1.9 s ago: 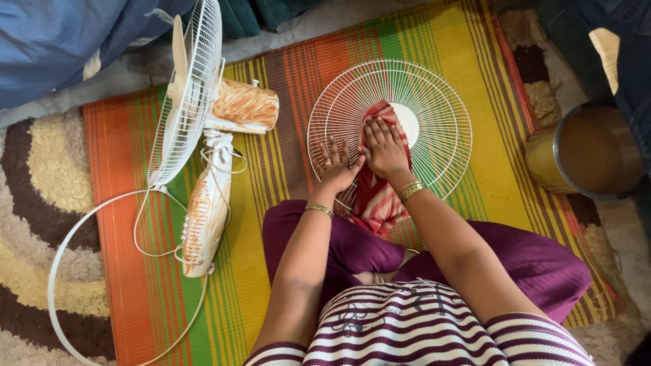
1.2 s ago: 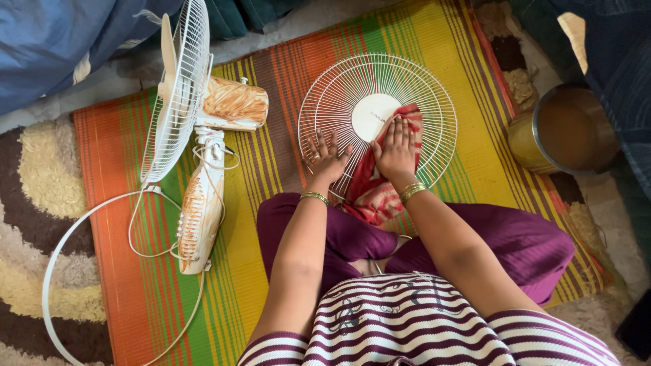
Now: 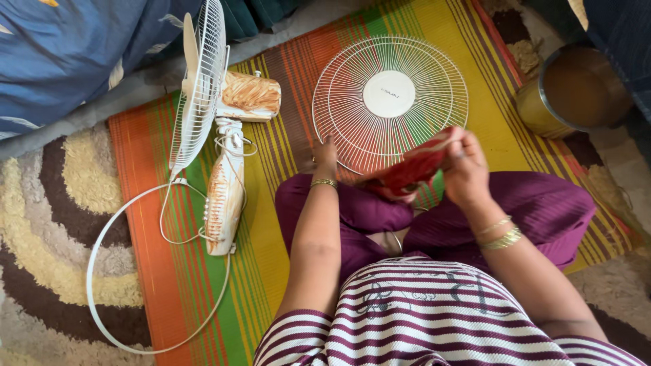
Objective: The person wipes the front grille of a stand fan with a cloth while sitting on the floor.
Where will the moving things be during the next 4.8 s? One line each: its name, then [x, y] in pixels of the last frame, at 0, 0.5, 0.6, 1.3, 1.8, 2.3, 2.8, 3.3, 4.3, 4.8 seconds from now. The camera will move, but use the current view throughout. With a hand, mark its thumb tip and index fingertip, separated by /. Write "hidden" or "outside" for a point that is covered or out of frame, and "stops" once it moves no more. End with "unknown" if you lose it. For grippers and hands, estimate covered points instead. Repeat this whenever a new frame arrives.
round white fan front grille: [390, 99] [389, 100] [392, 99] [389, 102] [388, 99] [392, 100] [394, 99] [390, 98] [361, 111] [362, 109]
red patterned cloth: [412, 168] [537, 65] [503, 91] [448, 102] [454, 91] [456, 101] [481, 124] [486, 121] [473, 129] [473, 129]
left hand: [331, 131]/[315, 139] [375, 142]/[355, 117] [379, 144]/[355, 117] [380, 146]/[356, 118] [378, 144]/[355, 118] [382, 143]/[358, 116] [380, 147]/[350, 123] [350, 141]/[330, 140] [387, 166]/[352, 133] [385, 163]/[353, 131]
right hand: [455, 140]/[453, 140] [598, 23]/[603, 1] [527, 14]/outside [368, 97]/[366, 81] [389, 66]/[393, 56] [388, 106]/[397, 87] [427, 145]/[443, 125] [439, 137]/[454, 118] [392, 110]/[390, 108] [419, 114]/[418, 114]

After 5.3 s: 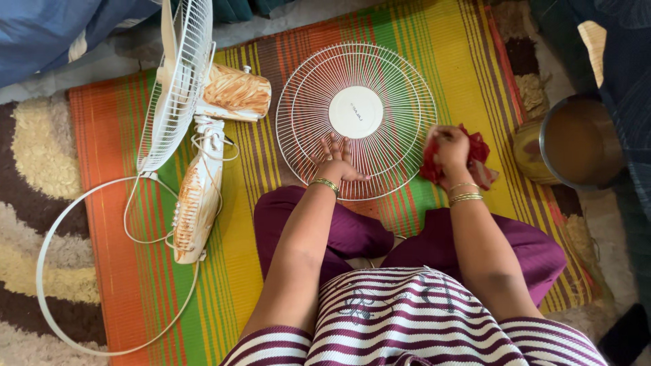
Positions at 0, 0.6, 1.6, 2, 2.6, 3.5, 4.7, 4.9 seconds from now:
red patterned cloth: [470, 160] [470, 160] [470, 160] [470, 160] [470, 160] [470, 160] [455, 158] [454, 159]
left hand: [372, 176]/[345, 136] [373, 175]/[345, 136] [369, 173]/[342, 134] [368, 173]/[342, 134] [367, 172]/[341, 133] [368, 171]/[342, 133] [346, 143]/[317, 128] [346, 144]/[316, 130]
right hand: [436, 134]/[436, 131] [400, 126]/[400, 124] [391, 122]/[392, 117] [395, 128]/[394, 124] [428, 149]/[429, 146] [400, 141]/[405, 132] [382, 139]/[391, 127] [381, 138]/[382, 120]

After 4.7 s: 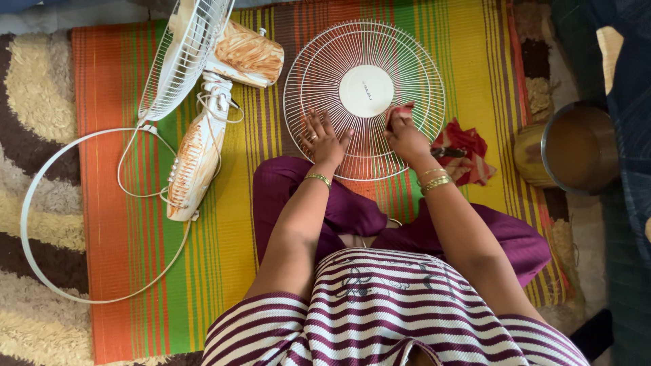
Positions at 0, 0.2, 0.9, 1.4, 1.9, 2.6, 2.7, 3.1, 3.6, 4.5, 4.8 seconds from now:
left hand: [351, 127]/[323, 110] [351, 128]/[322, 111] [353, 130]/[325, 109] [329, 128]/[305, 121] [327, 126]/[306, 120] [333, 132]/[315, 130] [335, 133]/[315, 131] [347, 140]/[326, 132] [360, 151]/[329, 127] [362, 161]/[330, 125] [362, 160]/[332, 125]
right hand: [387, 128]/[396, 118] [386, 127]/[389, 109] [429, 167]/[425, 144] [390, 140]/[387, 124] [399, 154]/[391, 131] [402, 155]/[404, 141] [399, 146]/[401, 133] [393, 127]/[394, 130] [414, 144]/[413, 138] [418, 136]/[413, 145] [412, 149]/[415, 137]

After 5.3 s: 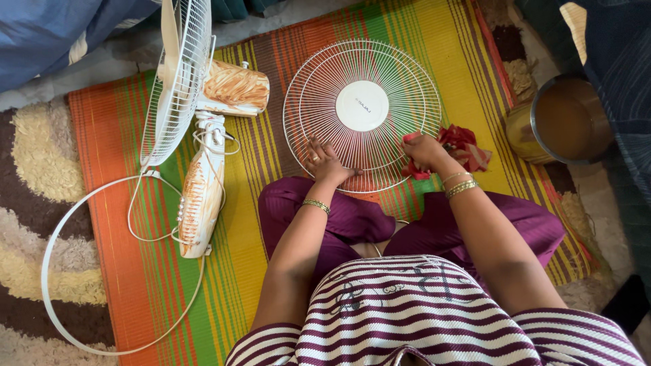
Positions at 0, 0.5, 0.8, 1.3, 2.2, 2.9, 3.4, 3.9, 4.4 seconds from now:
right hand: [403, 143]/[410, 155] [401, 143]/[408, 152] [386, 129]/[386, 133] [409, 147]/[411, 157] [408, 145]/[405, 153] [397, 140]/[395, 149] [405, 146]/[413, 156] [400, 146]/[407, 157] [394, 165]/[406, 133]

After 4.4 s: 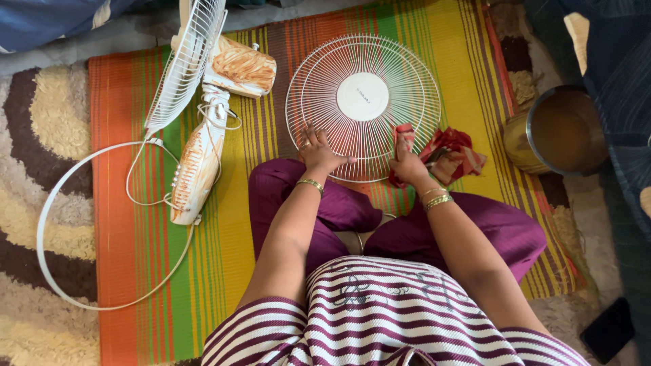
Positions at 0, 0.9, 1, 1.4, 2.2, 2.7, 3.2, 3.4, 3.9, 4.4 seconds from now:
round white fan front grille: [363, 101] [367, 103] [367, 104] [362, 113] stops
red patterned cloth: [446, 155] [450, 156] [451, 157] [454, 152] stops
left hand: [357, 159]/[322, 130] [346, 148]/[323, 136] [339, 145]/[321, 134] [325, 138]/[318, 144] [328, 140]/[321, 140] [403, 141]/[411, 130] [394, 131]/[409, 134] [398, 133]/[409, 132] [407, 133]/[400, 134] [405, 137]/[398, 133]
right hand: [390, 161]/[405, 131] [398, 159]/[411, 131] [401, 160]/[412, 130] [409, 157]/[412, 128] [408, 157]/[414, 131] [403, 159]/[411, 132] [402, 164]/[411, 136] stops

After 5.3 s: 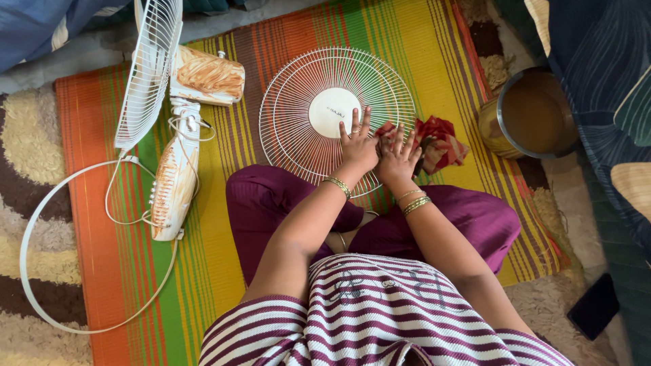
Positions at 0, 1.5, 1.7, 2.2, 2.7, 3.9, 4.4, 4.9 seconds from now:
red patterned cloth: [431, 143] [429, 147] [403, 152] [403, 152] [403, 152] [428, 144] stops
left hand: [376, 147]/[377, 143] [364, 153]/[378, 139] [369, 150]/[376, 135] [399, 134]/[406, 119] [298, 85]/[277, 78] [320, 137]/[280, 123] [328, 141]/[291, 120] [329, 144]/[291, 121]
right hand: [376, 162]/[385, 135] [382, 170]/[386, 137] [393, 162]/[394, 117] [397, 167]/[403, 126] [415, 141]/[412, 118] [382, 145]/[388, 137] [393, 131]/[398, 128] [380, 137]/[403, 114]

